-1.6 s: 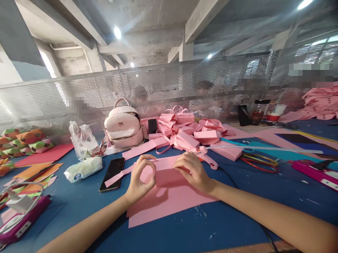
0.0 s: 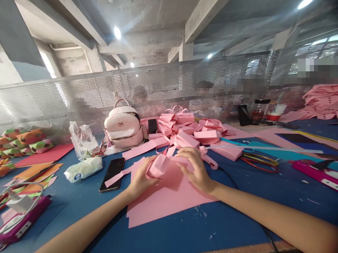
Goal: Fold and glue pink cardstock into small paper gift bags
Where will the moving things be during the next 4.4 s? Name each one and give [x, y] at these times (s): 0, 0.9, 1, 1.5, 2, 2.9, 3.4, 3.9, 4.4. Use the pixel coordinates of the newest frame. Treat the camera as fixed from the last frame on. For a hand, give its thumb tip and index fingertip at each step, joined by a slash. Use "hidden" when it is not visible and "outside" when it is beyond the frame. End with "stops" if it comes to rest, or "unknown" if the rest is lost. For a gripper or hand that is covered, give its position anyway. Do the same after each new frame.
partly folded pink paper bag: [161, 167] [170, 172] [169, 171] [171, 172] [167, 170] [169, 185] [167, 190] [167, 194] [165, 190]
left hand: [162, 178]/[159, 156] [156, 174]/[170, 169] [155, 172]/[168, 166] [157, 173]/[170, 168] [154, 168]/[151, 150] [164, 174]/[165, 172] [168, 185]/[163, 182] [162, 195]/[168, 184] [160, 191]/[167, 180]
right hand: [179, 162]/[176, 158] [181, 160]/[182, 175] [181, 161]/[181, 175] [173, 166]/[174, 170] [172, 164]/[176, 170] [170, 170]/[179, 174] [169, 182]/[183, 183] [168, 185]/[184, 185] [169, 178]/[184, 181]

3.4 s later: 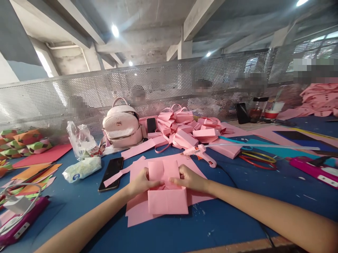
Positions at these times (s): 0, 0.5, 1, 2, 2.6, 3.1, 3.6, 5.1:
partly folded pink paper bag: [166, 188] [166, 192] [164, 189] [157, 166] [158, 168] [161, 175] [166, 186] [167, 166]
left hand: [166, 183]/[162, 180] [161, 194]/[166, 182] [159, 190]/[165, 178] [156, 165]/[156, 163] [157, 165]/[155, 171] [161, 169]/[159, 174] [166, 180]/[166, 174] [148, 156]/[155, 153]
right hand: [168, 181]/[182, 181] [167, 184]/[183, 184] [168, 177]/[182, 179] [175, 160]/[168, 155] [170, 164]/[172, 166] [169, 167]/[168, 169] [170, 186]/[171, 185] [168, 169]/[166, 162]

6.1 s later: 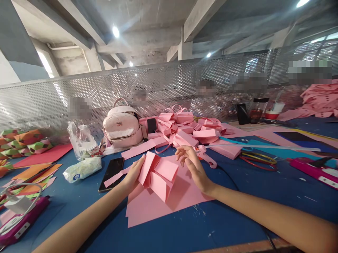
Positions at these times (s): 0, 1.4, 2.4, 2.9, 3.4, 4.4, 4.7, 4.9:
left hand: [147, 155]/[153, 162] [168, 195]/[170, 184] [165, 198]/[169, 188] [164, 198]/[168, 195] [164, 198]/[169, 190] [164, 201]/[169, 188] [167, 200]/[170, 192] [154, 185]/[167, 181]
right hand: [185, 156]/[177, 151] [179, 175]/[175, 177] [173, 176]/[161, 177] [163, 181]/[158, 182] [174, 181]/[162, 179] [177, 178]/[164, 177] [178, 179]/[162, 178] [177, 177]/[164, 176]

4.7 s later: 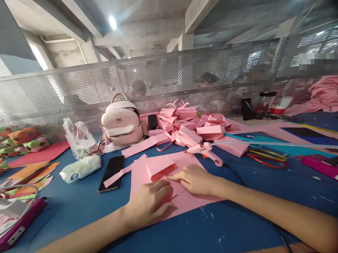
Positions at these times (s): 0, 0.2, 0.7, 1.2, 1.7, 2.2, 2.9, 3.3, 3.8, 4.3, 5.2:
partly folded pink paper bag: [164, 175] [166, 175] [168, 176] [166, 174] [165, 173] [166, 172] [168, 171] [173, 186] [174, 188] [185, 196] [188, 186]
left hand: [172, 203]/[175, 193] [157, 186]/[171, 182] [148, 178]/[156, 161] [162, 185]/[164, 167] [159, 181]/[166, 168] [159, 179]/[167, 176] [160, 180]/[164, 164] [152, 177]/[163, 170] [166, 199]/[171, 177] [185, 218]/[188, 194] [175, 193]/[179, 181]
right hand: [183, 179]/[165, 178] [182, 177]/[168, 176] [177, 170]/[169, 170] [170, 191]/[170, 191] [171, 185]/[172, 188] [170, 184]/[172, 187] [179, 174]/[173, 169] [178, 176]/[168, 181] [185, 165]/[175, 168] [182, 179]/[183, 171] [182, 177]/[179, 169]

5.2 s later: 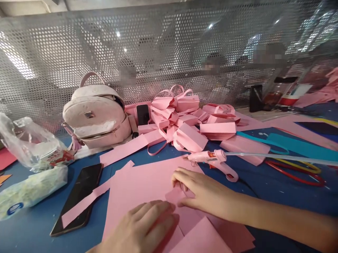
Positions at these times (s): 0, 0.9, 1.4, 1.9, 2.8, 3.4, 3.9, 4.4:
partly folded pink paper bag: [193, 228] [184, 211] [182, 210] [186, 217] [187, 216] [188, 217] [190, 220] [191, 221]
left hand: outside/[177, 216] [161, 217]/[171, 208] [161, 212]/[170, 207] [163, 216]/[171, 210] [164, 219]/[170, 210] [163, 218]/[170, 208] [164, 220]/[173, 211] [164, 223]/[172, 211]
right hand: [180, 202]/[177, 190] [176, 190]/[179, 198] [178, 189]/[180, 204] [178, 193]/[181, 201] [180, 191]/[179, 197] [181, 191]/[178, 197] [179, 191]/[175, 197] [198, 196]/[196, 207]

